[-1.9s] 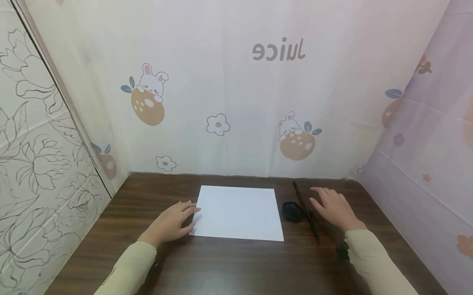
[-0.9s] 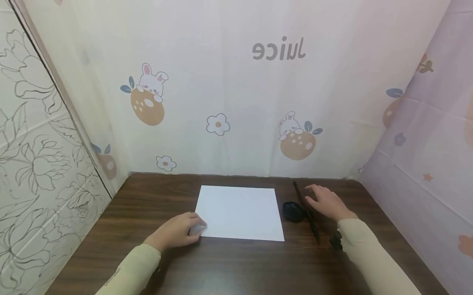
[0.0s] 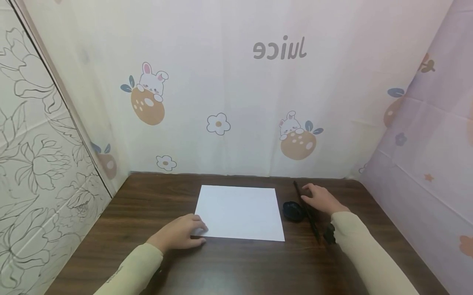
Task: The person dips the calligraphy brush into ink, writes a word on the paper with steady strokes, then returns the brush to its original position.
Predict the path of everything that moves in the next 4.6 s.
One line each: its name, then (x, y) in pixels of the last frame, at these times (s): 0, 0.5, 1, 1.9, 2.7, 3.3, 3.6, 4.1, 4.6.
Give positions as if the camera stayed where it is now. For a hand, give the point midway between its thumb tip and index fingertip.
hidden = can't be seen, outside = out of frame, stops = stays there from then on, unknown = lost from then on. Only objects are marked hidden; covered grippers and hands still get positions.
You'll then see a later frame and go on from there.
black calligraphy brush: (307, 211) (307, 211) (306, 211) (308, 210) (309, 196) (307, 183) (307, 176) (309, 171) (304, 175)
right hand: (311, 194) (312, 195) (311, 197) (312, 197) (314, 182) (313, 170) (315, 164) (318, 163) (313, 167)

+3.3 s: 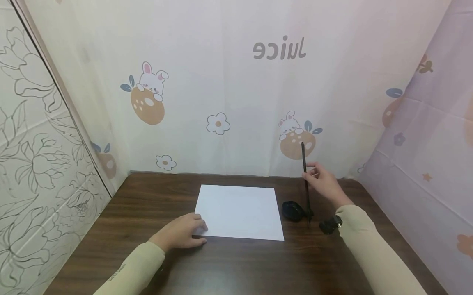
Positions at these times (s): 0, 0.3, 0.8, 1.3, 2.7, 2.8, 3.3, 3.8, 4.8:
black calligraphy brush: (306, 183) (306, 175) (308, 170) (303, 174) (308, 175) (310, 175) (314, 175) (318, 175) (322, 174)
right hand: (312, 169) (314, 164) (317, 163) (313, 166) (319, 167) (321, 166) (325, 167) (332, 167) (336, 166)

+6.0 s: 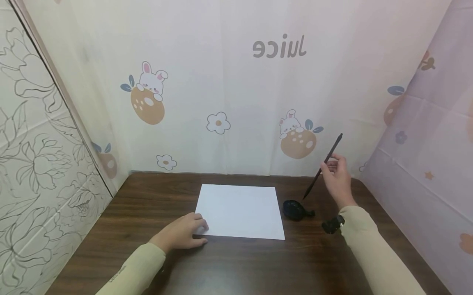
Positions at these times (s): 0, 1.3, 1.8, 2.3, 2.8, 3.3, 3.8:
black calligraphy brush: (322, 167) (290, 158) (268, 161) (247, 162) (230, 164) (216, 167) (210, 169)
right hand: (336, 159) (299, 153) (277, 154) (254, 156) (236, 158) (222, 162) (216, 164)

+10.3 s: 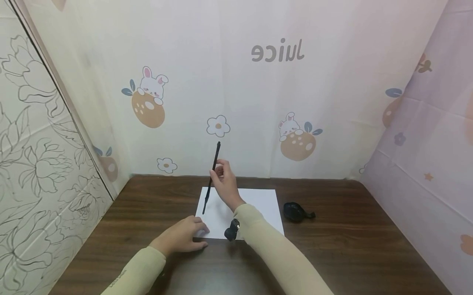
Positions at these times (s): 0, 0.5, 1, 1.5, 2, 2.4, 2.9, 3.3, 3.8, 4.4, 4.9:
black calligraphy brush: (213, 173) (214, 174) (214, 175) (213, 176) (214, 176) (215, 177) (215, 178) (215, 179) stops
right hand: (219, 167) (220, 169) (220, 170) (220, 172) (220, 172) (220, 172) stops

